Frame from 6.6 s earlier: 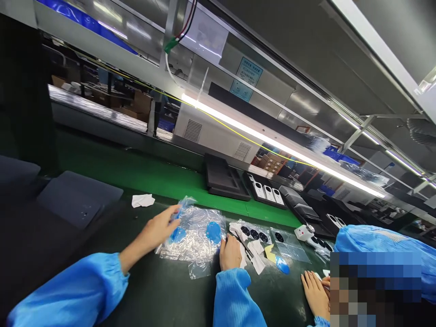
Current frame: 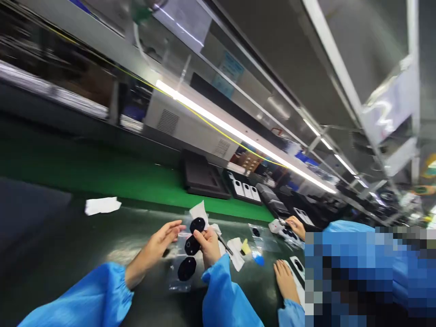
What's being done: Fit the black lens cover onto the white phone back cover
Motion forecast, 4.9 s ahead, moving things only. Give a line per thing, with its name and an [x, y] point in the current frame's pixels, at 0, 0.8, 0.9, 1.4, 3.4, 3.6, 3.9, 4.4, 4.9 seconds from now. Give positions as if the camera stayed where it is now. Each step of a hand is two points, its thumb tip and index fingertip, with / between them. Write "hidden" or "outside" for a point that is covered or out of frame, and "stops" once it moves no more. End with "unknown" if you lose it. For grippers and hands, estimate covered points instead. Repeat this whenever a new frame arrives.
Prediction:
sheet of black lens covers: [223, 225] [166, 260] [166, 259] [170, 254] [167, 261] [165, 258] [171, 245] [153, 254] [151, 256]
white wiping cloth: [230, 212] [196, 238] [199, 238] [204, 238] hidden hidden [202, 238] stops
left hand: [180, 230]/[183, 227] [172, 227]/[169, 229] [171, 226]/[168, 229] [171, 221]/[168, 227] [165, 221]/[160, 220] [165, 221]/[160, 221] [166, 211]/[163, 214] [104, 286]/[115, 294] [142, 219]/[136, 222]

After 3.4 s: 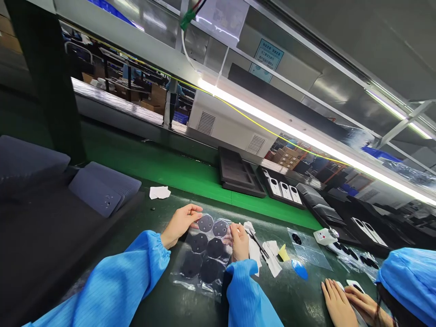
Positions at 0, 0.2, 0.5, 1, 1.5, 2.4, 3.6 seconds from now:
sheet of black lens covers: [206, 250] [205, 247] [210, 236] [195, 240] [194, 241] stops
left hand: [205, 213]/[201, 211] [205, 213]/[201, 212] [206, 204]/[203, 206] [161, 257]/[168, 266] [187, 208]/[183, 210] [190, 202]/[188, 203] [205, 210]/[208, 214]

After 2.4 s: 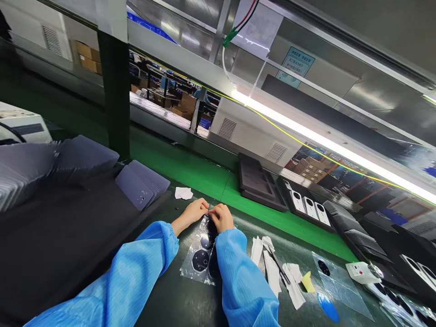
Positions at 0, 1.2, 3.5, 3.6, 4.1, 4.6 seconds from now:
sheet of black lens covers: [205, 247] [208, 247] hidden [212, 241] [218, 235] [226, 239]
clear protective film: hidden hidden [156, 312] [154, 309] [188, 228] [207, 212]
left hand: [210, 208]/[207, 208] [224, 218]/[226, 223] [172, 275]/[171, 273] [171, 265]/[168, 265] [187, 223]/[191, 215] [204, 208]/[207, 201]
right hand: [207, 212]/[208, 213] [218, 232]/[218, 232] unknown

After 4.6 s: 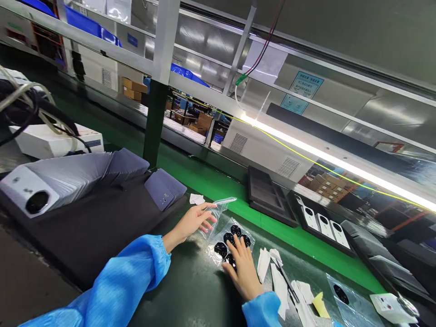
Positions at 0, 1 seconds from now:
sheet of black lens covers: [233, 246] [243, 252]
clear protective film: [217, 216] [215, 225]
left hand: [215, 211]/[217, 207] [201, 232]/[206, 218]
right hand: [224, 263]/[224, 242] [206, 251]/[208, 236]

